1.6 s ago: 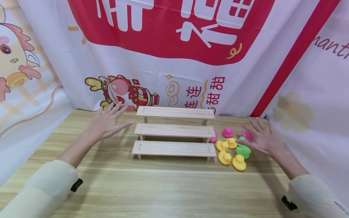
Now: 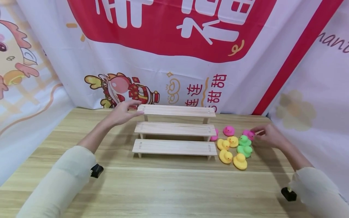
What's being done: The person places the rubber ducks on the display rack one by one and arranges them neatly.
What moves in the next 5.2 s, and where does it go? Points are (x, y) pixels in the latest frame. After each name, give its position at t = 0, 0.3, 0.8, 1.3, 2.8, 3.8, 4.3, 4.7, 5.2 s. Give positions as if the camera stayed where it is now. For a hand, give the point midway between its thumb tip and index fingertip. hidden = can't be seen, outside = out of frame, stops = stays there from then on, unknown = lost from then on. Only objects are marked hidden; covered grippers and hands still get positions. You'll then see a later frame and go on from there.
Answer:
pink rubber duck: (249, 134) (249, 135) (249, 135) (251, 132) (231, 113) (218, 107) (208, 105) (201, 107) (192, 107)
left hand: (140, 107) (136, 112) (137, 126) stops
right hand: (250, 135) (249, 136) (249, 136) (250, 131) (229, 113) (217, 106) (206, 104) (200, 105) (192, 105)

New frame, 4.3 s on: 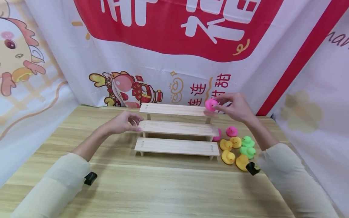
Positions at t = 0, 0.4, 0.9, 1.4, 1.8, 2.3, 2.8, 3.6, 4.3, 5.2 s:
pink rubber duck: (212, 105) (204, 106) (196, 106) (186, 106) (179, 107) (172, 107) (163, 107) (157, 107) stops
right hand: (210, 103) (203, 104) (195, 105) (186, 106) (178, 106) (171, 106) (161, 106) (154, 104) (153, 104) (156, 102)

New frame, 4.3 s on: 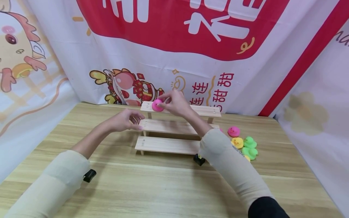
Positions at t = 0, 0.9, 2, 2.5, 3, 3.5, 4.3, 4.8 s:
right hand: (154, 103) (157, 101) (201, 105) (218, 110) (233, 122) (247, 132) (244, 140) (246, 137)

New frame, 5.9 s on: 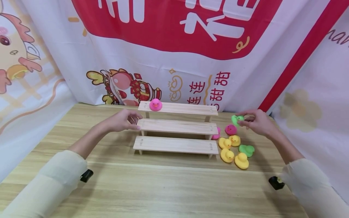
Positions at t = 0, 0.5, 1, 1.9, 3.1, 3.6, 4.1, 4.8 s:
green rubber duck: (238, 120) (236, 115) (233, 108) (214, 104) (195, 104) (188, 104) (184, 105) (181, 105)
right hand: (233, 120) (232, 115) (229, 107) (210, 102) (193, 102) (184, 103) (180, 103) (177, 104)

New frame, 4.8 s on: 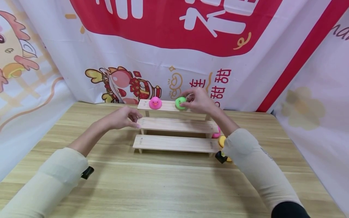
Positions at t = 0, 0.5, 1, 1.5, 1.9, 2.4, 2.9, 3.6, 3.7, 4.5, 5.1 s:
pink rubber duck: (231, 129) (231, 129) (231, 129) (231, 129) (231, 129) (231, 129) (231, 129) (231, 129) (231, 129) (231, 128) (234, 118)
right hand: (177, 103) (175, 103) (176, 102) (188, 101) (194, 101) (203, 103) (215, 109) (226, 120) (226, 122) (226, 125) (230, 116)

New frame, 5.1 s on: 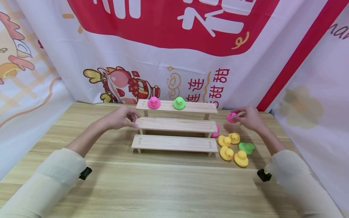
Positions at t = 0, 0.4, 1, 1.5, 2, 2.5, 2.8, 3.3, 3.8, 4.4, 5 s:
pink rubber duck: (232, 117) (230, 112) (226, 103) (218, 100) (209, 101) (206, 102) (202, 103) stops
right hand: (228, 115) (226, 110) (222, 101) (216, 98) (206, 100) (203, 100) (200, 100) (199, 102) (199, 102) (208, 103) (221, 115)

